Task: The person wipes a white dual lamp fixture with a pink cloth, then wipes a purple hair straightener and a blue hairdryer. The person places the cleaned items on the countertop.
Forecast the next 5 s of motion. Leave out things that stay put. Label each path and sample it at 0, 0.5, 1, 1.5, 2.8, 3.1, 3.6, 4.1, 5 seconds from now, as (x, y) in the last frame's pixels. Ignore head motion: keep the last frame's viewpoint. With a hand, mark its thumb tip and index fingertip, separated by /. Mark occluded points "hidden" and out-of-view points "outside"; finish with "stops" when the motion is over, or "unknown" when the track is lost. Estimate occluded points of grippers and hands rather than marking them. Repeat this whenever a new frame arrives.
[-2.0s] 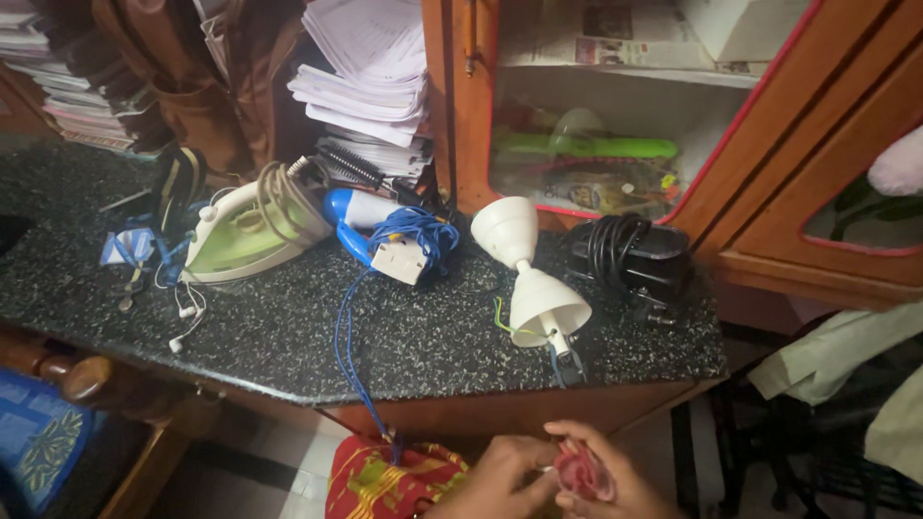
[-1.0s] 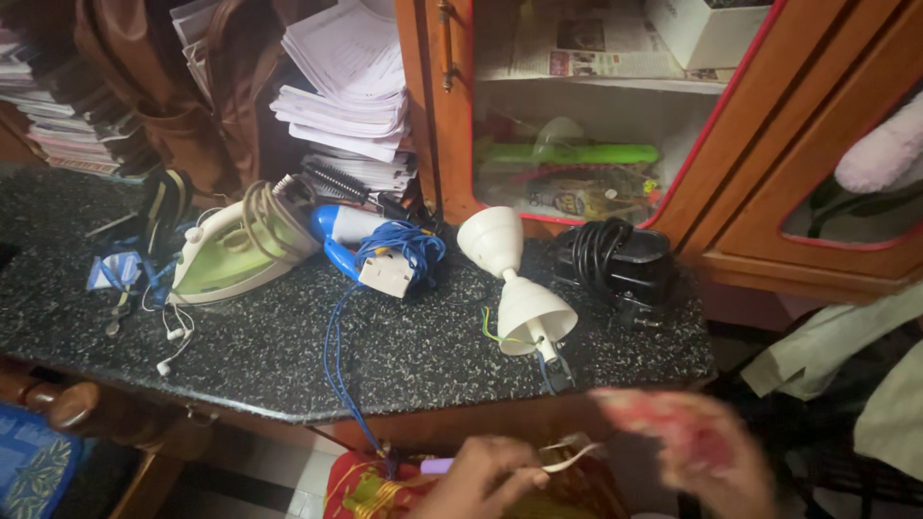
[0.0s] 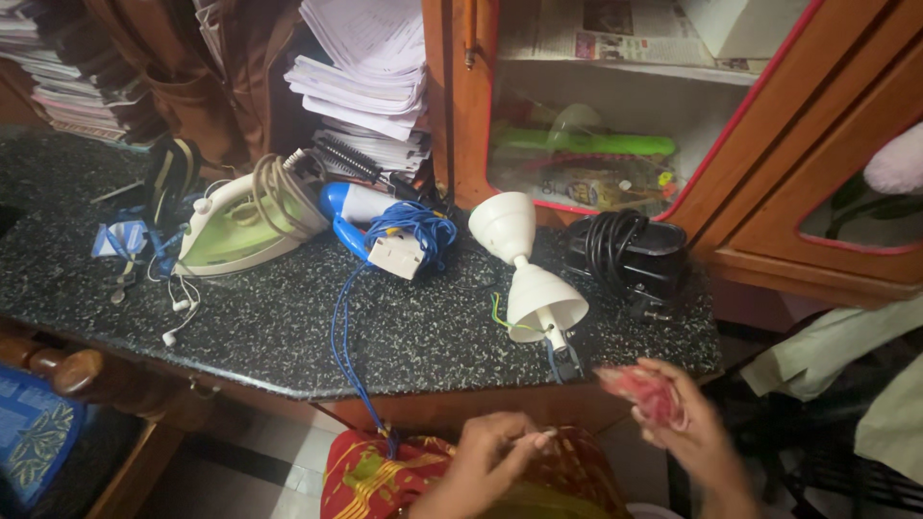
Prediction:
pink cloth: (646, 394) (595, 454) (677, 473) (707, 445) (605, 379) (579, 430) (652, 315) (604, 327) (614, 330)
purple hair straightener with white cord: hidden hidden (558, 459) (543, 431) (556, 425) (540, 365) (529, 357) (530, 349) (514, 359)
left hand: (537, 439)/(532, 447) (555, 459)/(546, 455) (575, 483)/(570, 457) (556, 452)/(557, 430) (552, 433)/(560, 432) (521, 411)/(533, 396) (507, 400)/(523, 384) (506, 398)/(525, 390) (507, 400)/(521, 381)
right hand: (636, 427)/(636, 365) (582, 487)/(571, 408) (657, 490)/(663, 423) (695, 463)/(700, 400) (562, 413)/(579, 377) (568, 427)/(559, 410) (602, 342)/(622, 305) (601, 340)/(608, 309) (525, 412)/(520, 396)

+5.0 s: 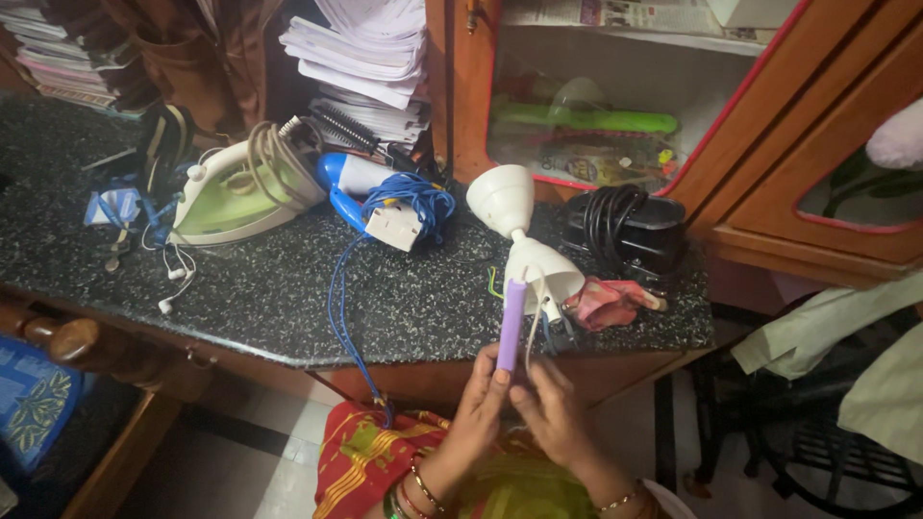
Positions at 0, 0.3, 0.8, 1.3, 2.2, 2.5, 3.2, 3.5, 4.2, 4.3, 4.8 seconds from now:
purple hair straightener with white cord: (511, 332) (499, 330) (485, 362) (498, 380) (457, 353) (480, 365) (474, 368) (461, 368) (499, 380) (494, 376) (476, 368)
left hand: (503, 371)/(517, 353) (504, 365)/(514, 334) (511, 378)/(507, 355) (524, 393)/(523, 375) (495, 349)/(485, 335) (517, 376)/(509, 357) (503, 377)/(495, 358) (502, 369)/(491, 352) (521, 396)/(512, 371) (517, 392)/(507, 366) (512, 371)/(502, 353)
right hand: (520, 383)/(515, 368) (513, 390)/(515, 346) (526, 397)/(525, 358) (579, 382)/(562, 382) (511, 420)/(518, 413) (555, 393)/(553, 382) (513, 394)/(507, 380) (540, 401)/(538, 391) (547, 371)/(531, 366) (531, 383)/(517, 372) (515, 413)/(513, 412)

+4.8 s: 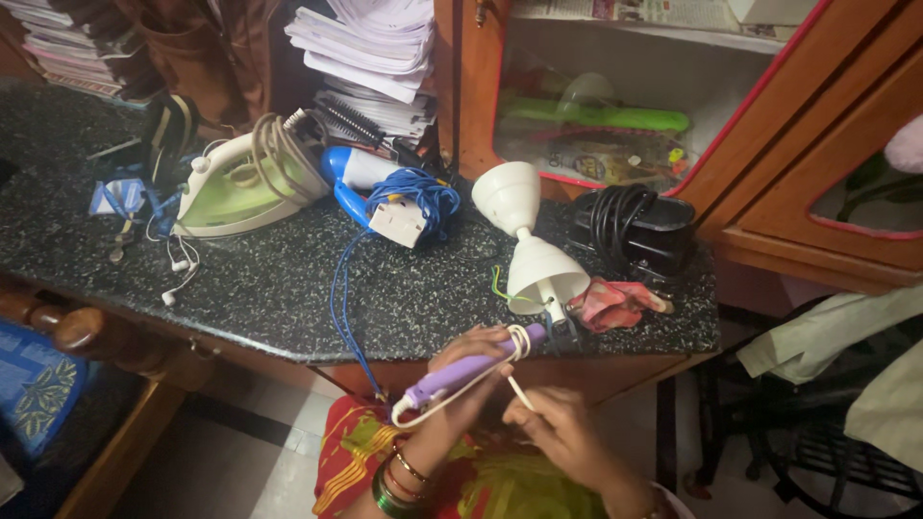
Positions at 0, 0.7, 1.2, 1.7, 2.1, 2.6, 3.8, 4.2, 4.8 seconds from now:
purple hair straightener with white cord: (476, 368) (514, 410) (489, 386) (489, 379) (521, 401) (515, 382) (534, 414) (514, 389) (506, 382)
left hand: (512, 371)/(502, 353) (536, 441)/(532, 418) (524, 399)/(519, 386) (526, 393)/(523, 370) (547, 427)/(547, 401) (529, 407)/(524, 376) (537, 437)/(539, 407) (528, 418)/(524, 383) (535, 396)/(526, 375)
right hand: (515, 413)/(512, 412) (558, 384)/(551, 382) (513, 405)/(509, 407) (562, 400)/(556, 390) (576, 380)/(567, 374) (540, 383)/(539, 380) (564, 401)/(563, 393) (523, 406)/(527, 382) (521, 418)/(526, 394)

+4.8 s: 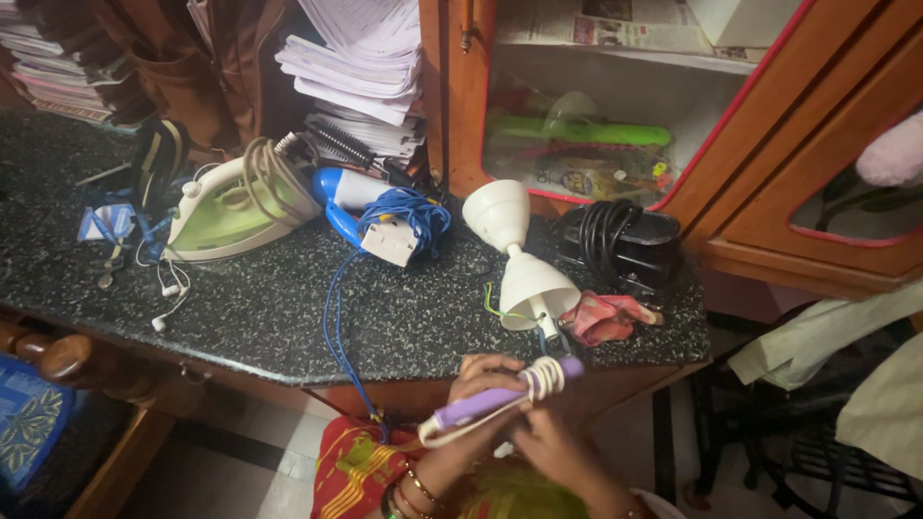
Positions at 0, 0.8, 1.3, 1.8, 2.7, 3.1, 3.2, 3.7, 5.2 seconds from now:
purple hair straightener with white cord: (502, 395) (508, 391) (496, 380) (531, 439) (501, 387) (496, 380) (501, 388) (518, 406) (531, 382)
left hand: (530, 408)/(521, 387) (520, 405)/(529, 377) (504, 391)/(512, 367) (524, 464)/(538, 434) (519, 407)/(512, 380) (503, 394)/(506, 369) (510, 404)/(516, 379) (508, 408)/(509, 374) (548, 426)/(535, 398)
right hand: (518, 431)/(522, 407) (527, 420)/(520, 410) (574, 399)/(572, 390) (556, 393)/(550, 382) (510, 424)/(507, 407) (541, 413)/(536, 398) (553, 408)/(550, 395) (548, 409)/(524, 388) (588, 342)/(598, 318)

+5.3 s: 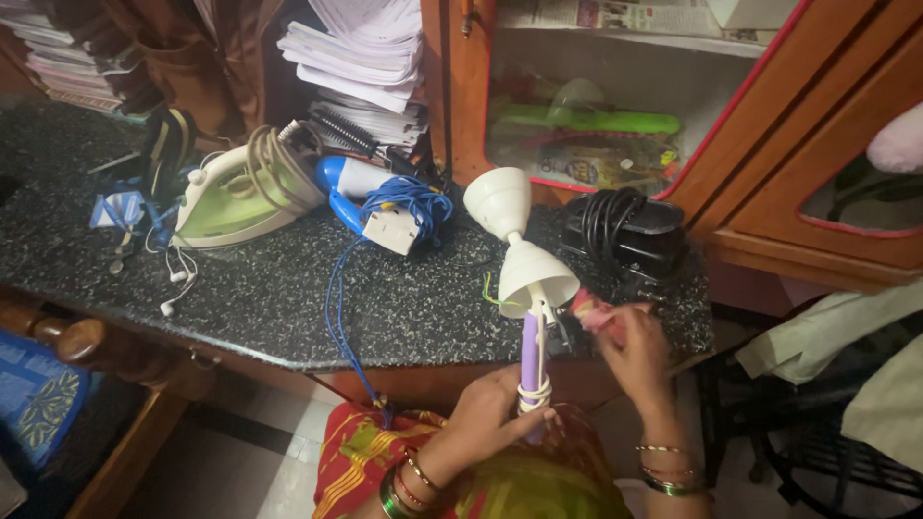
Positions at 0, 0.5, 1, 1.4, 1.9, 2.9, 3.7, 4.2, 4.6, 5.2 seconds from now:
pink cloth: (598, 314) (534, 386) (553, 391) (595, 386) (737, 241) (734, 256) (616, 326) (607, 325) stops
purple hair straightener with white cord: (532, 372) (518, 353) (493, 349) (521, 349) (689, 202) (661, 212) stops
blue and white hairdryer: (348, 182) (348, 182) (348, 182) (348, 182) (348, 182) (348, 182) (348, 182) (348, 182) (345, 178) (346, 158)
left hand: (550, 414)/(536, 385) (531, 402)/(533, 360) (527, 390)/(520, 334) (552, 406)/(544, 342) (532, 367)/(531, 350) (532, 353)/(534, 342) (412, 309)/(410, 303) (307, 263)/(301, 257) (350, 215)/(332, 216) (361, 189)/(336, 182)
right hand: (597, 328)/(606, 309) (539, 390)/(533, 383) (521, 413)/(534, 360) (567, 399)/(577, 352) (717, 251)/(742, 217) (723, 266)/(725, 238) (609, 321)/(620, 309) (597, 322)/(611, 311) (599, 316)/(614, 309) (593, 320)/(608, 306)

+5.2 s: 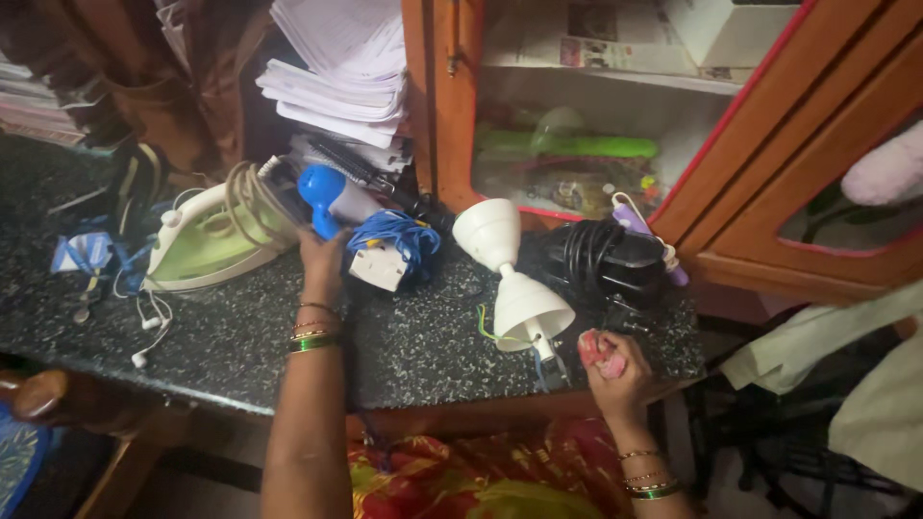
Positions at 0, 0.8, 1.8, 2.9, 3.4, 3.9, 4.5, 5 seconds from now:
pink cloth: (600, 353) (604, 355) (603, 359) (377, 334) (434, 285) (423, 294) (525, 311) (549, 353)
blue and white hairdryer: (333, 196) (242, 167) (96, 116) hidden hidden hidden (456, 360) (503, 365)
white extension box wrapped in blue cord: (387, 254) (387, 254) (387, 254) (372, 275) (408, 246) (404, 249) (408, 262) (408, 262)
left hand: (349, 227)/(323, 220) (289, 194)/(234, 188) (121, 130)/(50, 99) unknown
right hand: (587, 351)/(602, 336) (589, 348)/(604, 335) (588, 352)/(602, 340) (390, 330)/(353, 299) (433, 282)/(439, 251) (422, 276)/(433, 247) (525, 306)/(510, 286) (528, 420)/(524, 317)

